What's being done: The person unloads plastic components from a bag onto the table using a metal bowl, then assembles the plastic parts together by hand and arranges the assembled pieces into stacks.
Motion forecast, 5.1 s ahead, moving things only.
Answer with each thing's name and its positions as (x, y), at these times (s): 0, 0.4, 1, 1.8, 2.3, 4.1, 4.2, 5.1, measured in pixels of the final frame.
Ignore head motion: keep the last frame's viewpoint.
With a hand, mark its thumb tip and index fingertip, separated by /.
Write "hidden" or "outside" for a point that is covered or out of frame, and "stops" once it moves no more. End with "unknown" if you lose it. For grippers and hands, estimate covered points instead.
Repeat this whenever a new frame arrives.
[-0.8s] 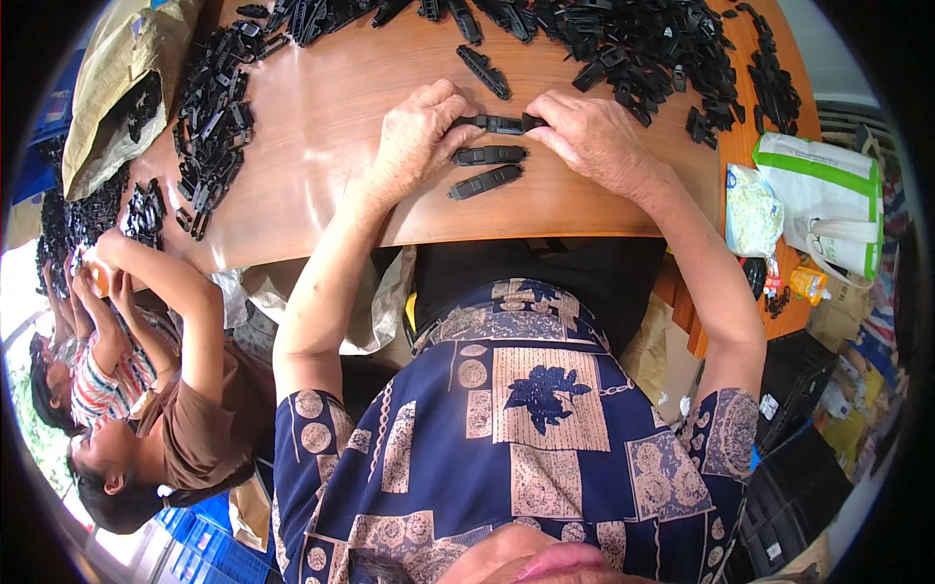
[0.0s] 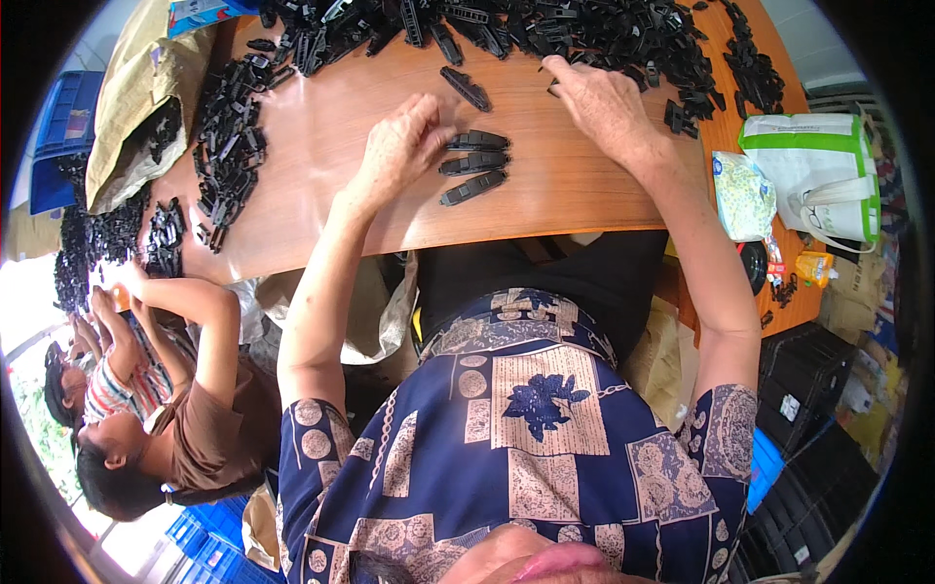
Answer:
long black plastic part: (465, 88) (461, 90) (480, 103) (466, 106) (479, 137) stops
long black plastic part: (446, 42) (446, 42) (446, 42) (446, 42) (452, 52) (492, 114) (497, 120) (497, 120)
small black plastic clip: hidden (569, 70) (545, 106) (487, 110) hidden hidden hidden hidden
left hand: (444, 135)/(450, 113) (443, 103)/(449, 89) (462, 109)/(478, 84) (465, 122)/(463, 105) (436, 62)/(458, 47) (459, 108)/(458, 91) (457, 102)/(458, 84) (462, 84)/(456, 60)
right hand: (557, 96)/(554, 80) (579, 82)/(579, 72) (542, 115)/(552, 103) (492, 119)/(497, 104) (567, 84)/(560, 71) (558, 111)/(572, 97) (578, 107)/(595, 94) (587, 139)/(591, 124)

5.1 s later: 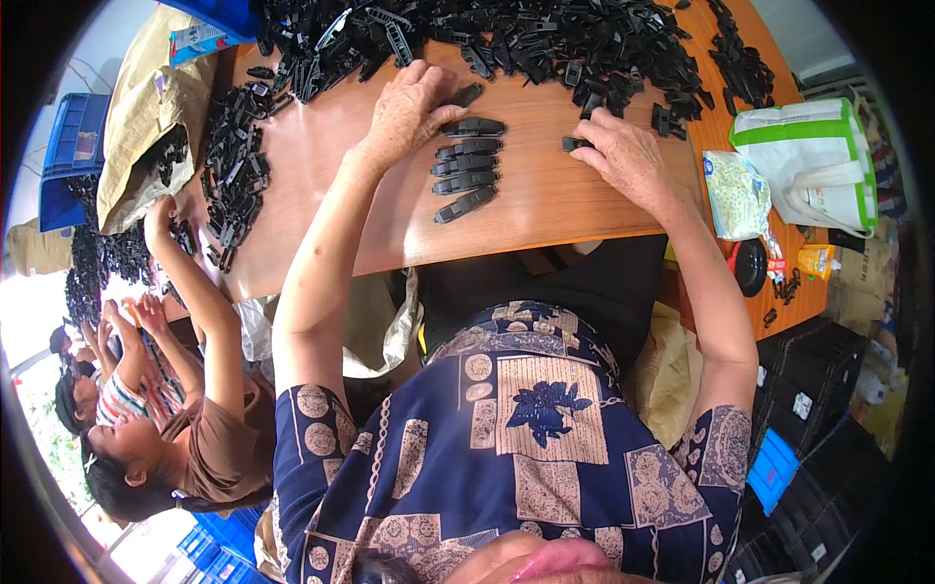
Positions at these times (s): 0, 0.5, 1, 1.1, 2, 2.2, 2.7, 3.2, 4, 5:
long black plastic part: (460, 99) (476, 115) (476, 107) (473, 107) (487, 131) (487, 131) (487, 131) (487, 131) (487, 131) hidden
small black plastic clip: (573, 145) (513, 113) (501, 110) (494, 112) hidden hidden hidden hidden hidden hidden
small black plastic clip: hidden hidden hidden hidden (609, 113) (610, 112) (518, 107) (513, 107) (499, 106) hidden
left hand: (456, 102)/(448, 79) (475, 125)/(467, 106) (478, 122)/(471, 107) (474, 125)/(468, 111) (466, 105)/(474, 86) (479, 110)/(480, 91) (477, 117)/(471, 102) (483, 118)/(479, 104) (478, 115)/(474, 102) (371, 318)/(384, 312)
right hand: (579, 149)/(583, 134) (518, 118)/(525, 106) (496, 115)/(510, 104) (490, 119)/(505, 109) (615, 114)/(609, 96) (611, 123)/(608, 106) (518, 114)/(530, 98) (516, 111)/(528, 100) (497, 118)/(510, 101) (339, 301)/(330, 279)

